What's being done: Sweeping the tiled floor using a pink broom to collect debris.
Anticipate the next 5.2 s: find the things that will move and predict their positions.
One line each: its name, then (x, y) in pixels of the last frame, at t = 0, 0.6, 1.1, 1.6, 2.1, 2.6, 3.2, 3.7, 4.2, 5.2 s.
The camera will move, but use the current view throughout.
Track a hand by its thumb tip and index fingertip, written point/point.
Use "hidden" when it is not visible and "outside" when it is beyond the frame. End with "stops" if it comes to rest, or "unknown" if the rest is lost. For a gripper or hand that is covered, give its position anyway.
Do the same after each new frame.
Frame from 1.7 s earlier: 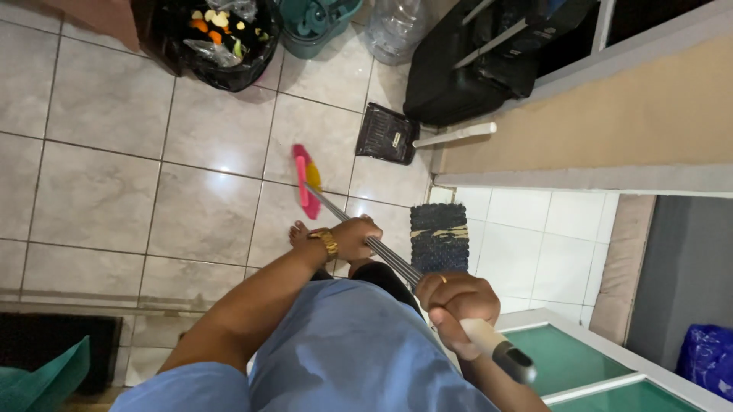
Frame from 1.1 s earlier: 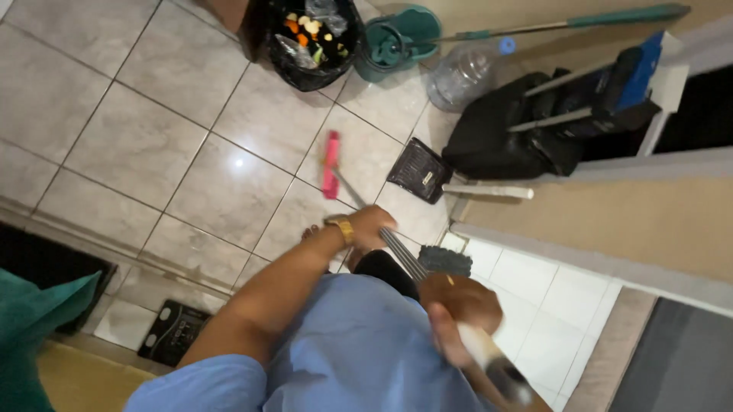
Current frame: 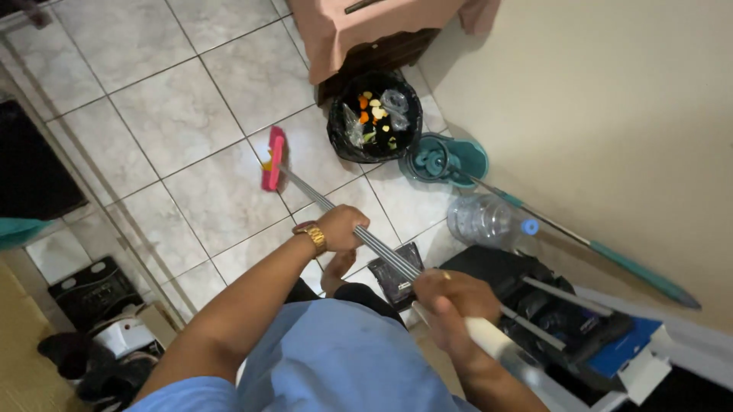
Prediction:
pink broom with gray handle: (324, 204) (341, 193) (357, 206) (254, 172) (97, 308) (125, 329) (114, 362) (126, 358) (145, 380) (143, 386)
left hand: (357, 240)/(356, 232) (371, 234)/(367, 229) (375, 218)/(365, 212) (333, 200)/(324, 195) (215, 260)/(213, 260) (178, 306)/(173, 307) (168, 323)/(165, 328) (193, 291)/(194, 293) (191, 344)/(185, 346) (192, 341)/(187, 344)
right hand: (432, 284)/(427, 300) (393, 282)/(402, 287) (353, 262)/(372, 275) (324, 263)/(377, 263) (202, 249)/(197, 244) (29, 290)/(92, 285) (59, 387)/(83, 371) (102, 333)/(144, 321) (88, 336)/(126, 325) (71, 390)/(120, 370)

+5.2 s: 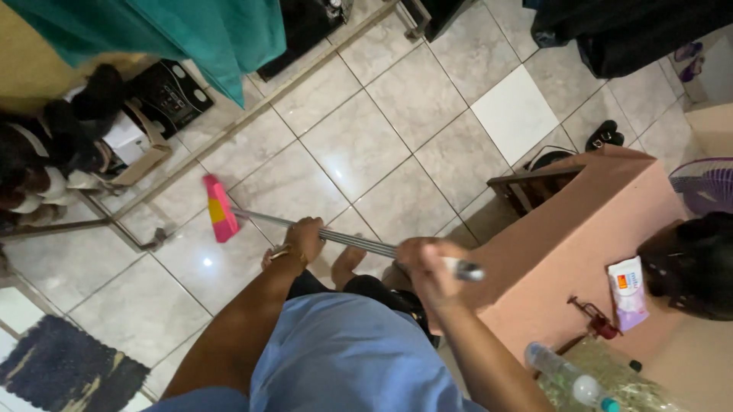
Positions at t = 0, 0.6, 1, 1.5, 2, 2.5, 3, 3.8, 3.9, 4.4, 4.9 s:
pink broom with gray handle: (328, 235) (393, 227) (345, 233) (368, 215) (351, 222) (348, 196) (368, 220) (349, 223) (335, 196) (304, 201) (358, 196)
left hand: (326, 237)/(321, 232) (392, 231)/(383, 226) (341, 229)/(334, 227) (414, 233)/(408, 226) (359, 219)/(352, 216) (397, 217)/(392, 209) (369, 219)/(366, 217) (349, 223)/(344, 219) (370, 217)/(366, 212) (326, 213)/(321, 210) (396, 245)/(396, 238)
right hand: (428, 252)/(432, 274) (579, 271)/(568, 295) (426, 258)/(432, 281) (586, 303)/(578, 322) (435, 248)/(443, 266) (551, 277)/(547, 298) (436, 259)/(444, 279) (427, 260)/(428, 275) (469, 258)/(471, 270) (403, 226)/(404, 247) (544, 331)/(538, 346)

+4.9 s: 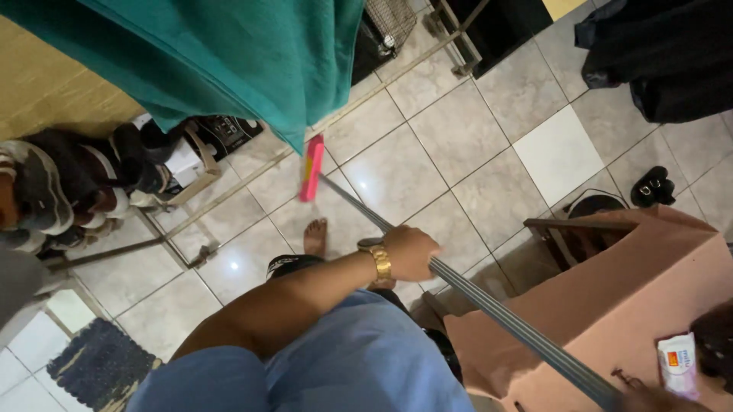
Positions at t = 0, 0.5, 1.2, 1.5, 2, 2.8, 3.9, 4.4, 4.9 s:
pink broom with gray handle: (384, 225) (309, 192) (344, 210) (342, 211) (302, 183) (432, 245) (390, 254) (313, 245) (406, 263)
left hand: (425, 272)/(424, 266) (312, 198)/(305, 190) (340, 218)/(340, 209) (339, 216)/(339, 210) (299, 184)/(295, 179) (475, 297)/(474, 281) (372, 257)/(370, 249) (298, 239)/(298, 230) (383, 265)/(382, 260)
right hand: (581, 354)/(575, 368) (442, 264)/(440, 282) (453, 287)/(449, 301) (434, 268)/(432, 284) (376, 228)/(372, 242) outside (516, 339)/(504, 348) (408, 309)/(401, 308) (526, 358)/(511, 361)

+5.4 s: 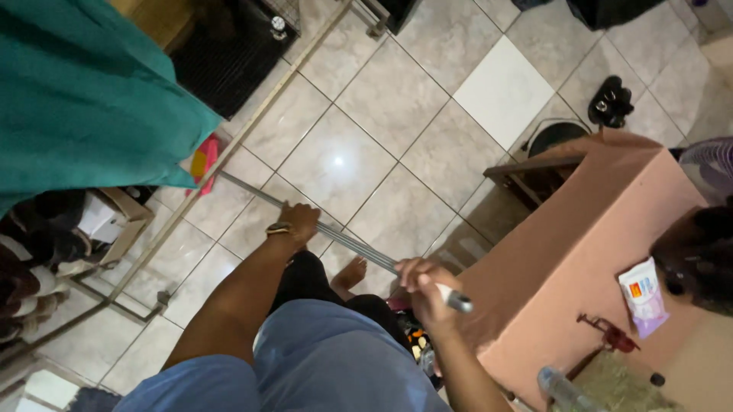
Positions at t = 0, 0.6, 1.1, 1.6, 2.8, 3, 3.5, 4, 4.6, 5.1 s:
pink broom with gray handle: (324, 229) (335, 215) (340, 218) (351, 241) (442, 339) (394, 339) (453, 358) (393, 343) (412, 374) (437, 368)
left hand: (312, 226)/(315, 221) (325, 217)/(327, 216) (326, 215)/(328, 203) (341, 234)/(338, 235) (425, 315)/(423, 306) (388, 312)/(382, 308) (448, 325)/(447, 315) (388, 307)/(385, 310) (409, 339)/(407, 328) (437, 332)/(438, 323)
right hand: (421, 279)/(418, 294) (450, 247)/(446, 257) (452, 257)/(450, 260) (465, 294)/(456, 301) outside outside outside outside outside outside

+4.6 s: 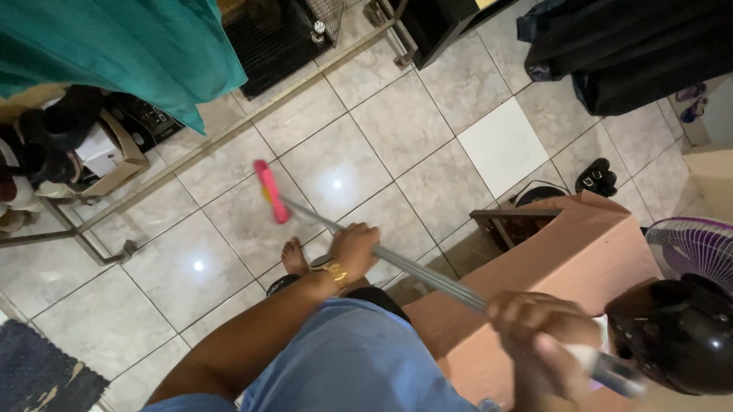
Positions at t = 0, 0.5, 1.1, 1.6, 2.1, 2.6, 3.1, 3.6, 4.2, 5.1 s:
pink broom with gray handle: (383, 253) (407, 247) (333, 233) (372, 201) (382, 202) (339, 183) (384, 190) (399, 198) (346, 252) (365, 277)
left hand: (377, 254)/(375, 242) (404, 249)/(404, 240) (328, 231)/(323, 228) (368, 209)/(366, 200) (374, 209)/(372, 199) (324, 192)/(326, 181) (373, 192)/(374, 185) (388, 203)/(391, 195) (345, 253)/(344, 249) (361, 276)/(362, 260)
right hand: (546, 344)/(544, 359) (477, 332)/(495, 342) (423, 279)/(421, 294) (502, 259)/(495, 276) (474, 265)/(474, 285) (436, 225)/(429, 243) (511, 254)/(500, 272) (505, 273)/(495, 293) (445, 307)/(447, 325) (487, 366)/(498, 379)

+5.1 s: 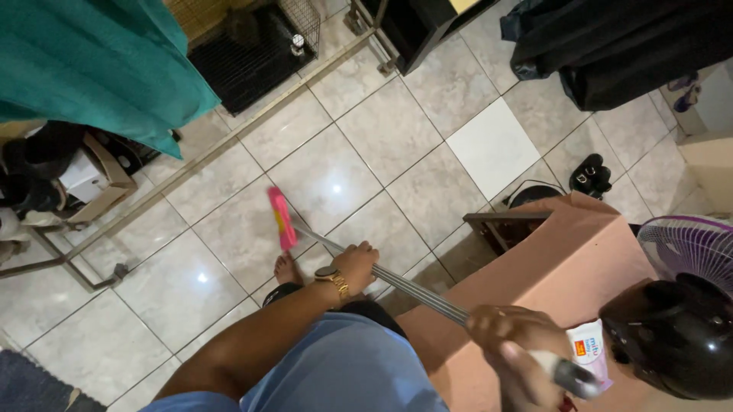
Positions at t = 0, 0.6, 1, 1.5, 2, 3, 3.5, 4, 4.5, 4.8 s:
pink broom with gray handle: (380, 272) (402, 261) (368, 249) (412, 232) (371, 196) (440, 224) (452, 228) (383, 229) (312, 226) (232, 227)
left hand: (370, 277)/(372, 261) (400, 263)/(399, 251) (368, 253)/(368, 241) (412, 238)/(410, 224) (361, 198)/(361, 193) (427, 233)/(429, 222) (435, 235)/(440, 220) (386, 235)/(385, 221) (326, 236)/(322, 221) (266, 224)/(260, 218)
right hand: (512, 350)/(521, 366) (526, 375)/(541, 386) (444, 313)/(458, 326) (562, 332)/(556, 347) (462, 232)/(461, 248) (577, 294)/(576, 315) (626, 350)/(618, 363) (460, 304)/(476, 319) (442, 282)/(451, 301) (253, 259)/(280, 272)

